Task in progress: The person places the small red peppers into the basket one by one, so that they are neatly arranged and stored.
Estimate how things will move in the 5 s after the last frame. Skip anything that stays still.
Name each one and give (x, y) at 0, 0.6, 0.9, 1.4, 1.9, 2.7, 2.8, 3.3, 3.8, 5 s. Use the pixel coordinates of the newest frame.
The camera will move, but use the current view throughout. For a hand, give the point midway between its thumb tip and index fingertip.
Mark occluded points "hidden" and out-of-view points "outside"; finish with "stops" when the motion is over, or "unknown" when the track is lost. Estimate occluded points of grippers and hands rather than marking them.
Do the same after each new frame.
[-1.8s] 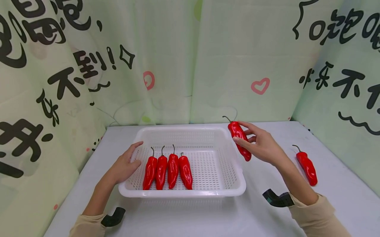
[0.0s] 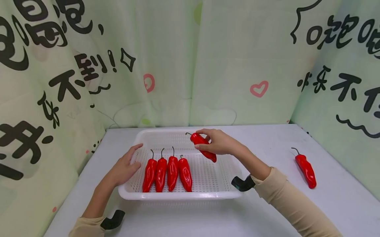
small red pepper: (203, 147) (198, 157) (197, 162) (196, 167) (197, 174) stops
right hand: (201, 141) (196, 152) (195, 157) (195, 160) (196, 161) (202, 142) (204, 140) (213, 139) (221, 141) (241, 149)

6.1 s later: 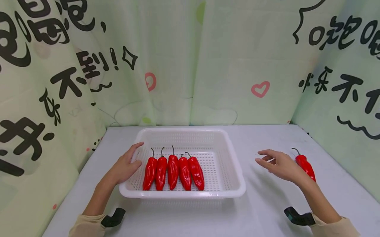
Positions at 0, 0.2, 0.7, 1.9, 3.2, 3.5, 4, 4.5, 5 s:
small red pepper: (307, 170) (307, 170) (307, 170) (307, 170) (304, 171) (303, 171) (302, 169) (296, 163) (290, 158)
right hand: (260, 158) (264, 159) (275, 157) (297, 159) (302, 163) (301, 163) (301, 163) (296, 156) (290, 153)

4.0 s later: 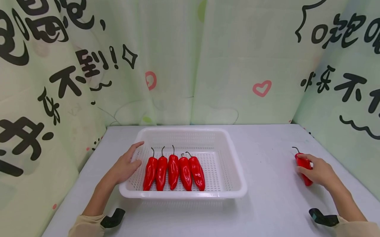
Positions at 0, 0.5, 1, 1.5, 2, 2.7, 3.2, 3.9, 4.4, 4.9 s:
small red pepper: (304, 169) (298, 163) (292, 158) (284, 154) (269, 152) (249, 151) (237, 154) (222, 160) (215, 169) (215, 170)
right hand: (303, 163) (298, 156) (291, 153) (283, 150) (268, 146) (248, 145) (235, 148) (221, 154) (214, 164) (212, 165)

